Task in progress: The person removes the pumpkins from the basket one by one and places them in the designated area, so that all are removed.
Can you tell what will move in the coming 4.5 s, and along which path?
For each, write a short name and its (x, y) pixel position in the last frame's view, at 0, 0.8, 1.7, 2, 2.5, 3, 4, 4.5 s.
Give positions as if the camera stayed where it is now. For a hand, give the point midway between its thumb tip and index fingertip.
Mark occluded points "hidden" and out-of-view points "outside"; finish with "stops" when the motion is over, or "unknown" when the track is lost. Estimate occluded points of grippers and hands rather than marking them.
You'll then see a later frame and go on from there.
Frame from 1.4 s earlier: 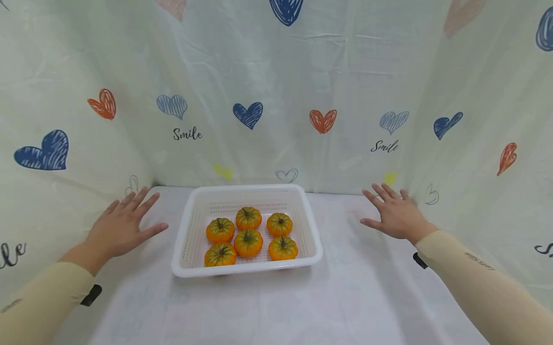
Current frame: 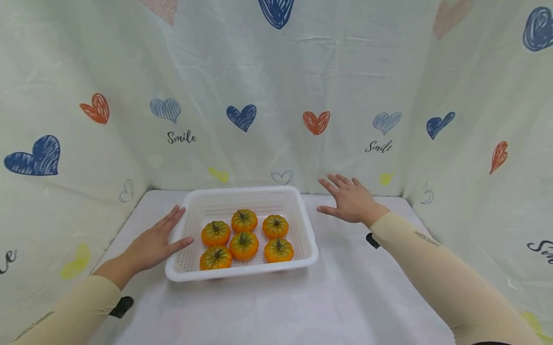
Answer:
right hand: (318, 196) (268, 194) (239, 211) (240, 214) (240, 220) (237, 221) (237, 223) (240, 217)

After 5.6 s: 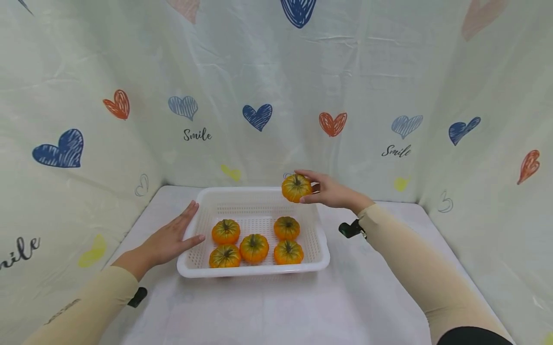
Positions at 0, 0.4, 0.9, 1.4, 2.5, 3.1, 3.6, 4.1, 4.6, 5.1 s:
small orange pumpkin: (296, 188) (329, 187) (343, 205) (335, 215) stops
right hand: (295, 187) (328, 186) (343, 204) (333, 214) (332, 214) (333, 215) (337, 214) (348, 195) (319, 175) (274, 174)

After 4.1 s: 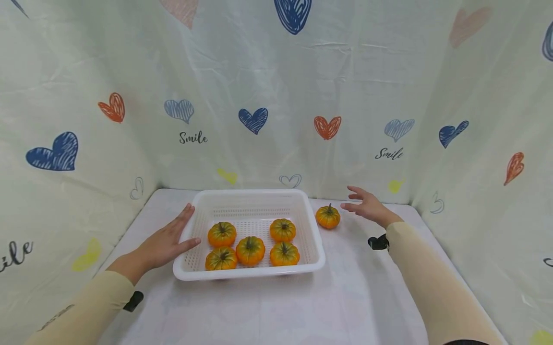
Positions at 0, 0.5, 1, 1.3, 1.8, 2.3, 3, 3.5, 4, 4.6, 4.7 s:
right hand: (343, 197) (314, 177) (270, 176) (252, 183) (237, 197) (226, 213) (223, 222) (222, 228) (219, 234) stops

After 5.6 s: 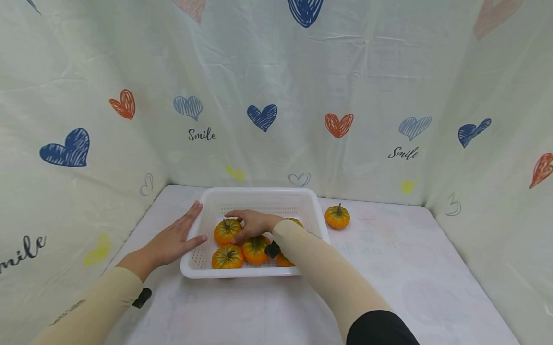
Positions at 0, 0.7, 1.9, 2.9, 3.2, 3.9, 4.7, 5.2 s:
small orange pumpkin: (228, 232) (230, 232) (240, 215) (270, 202) (287, 201) (331, 202) (363, 209) (366, 213)
right hand: (223, 233) (223, 233) (233, 216) (265, 202) (283, 201) (331, 202) (362, 208) (365, 213)

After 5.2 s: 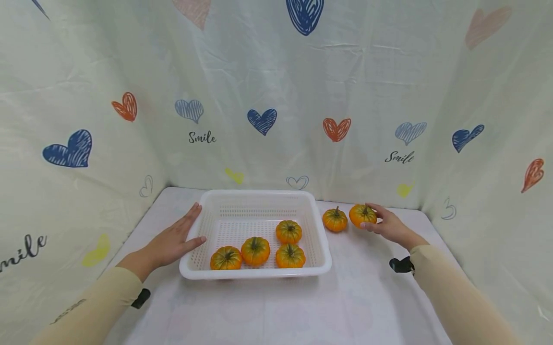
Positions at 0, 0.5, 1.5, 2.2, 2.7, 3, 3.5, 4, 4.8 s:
right hand: (362, 216) (362, 219) (360, 222) (360, 222) (360, 223) (363, 224) (378, 209) (344, 179) (269, 201)

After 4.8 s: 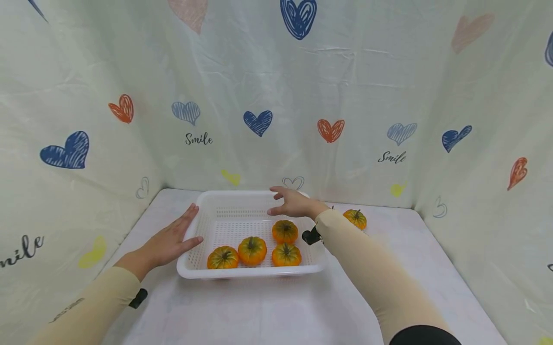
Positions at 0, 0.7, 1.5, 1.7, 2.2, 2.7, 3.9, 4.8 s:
small orange pumpkin: (285, 232) (272, 235) (266, 234) (266, 235) (265, 235) (265, 233) (266, 219) (283, 204)
right hand: (265, 201) (259, 214) (259, 225) (259, 231) (258, 237) (258, 232) (260, 219) (279, 203)

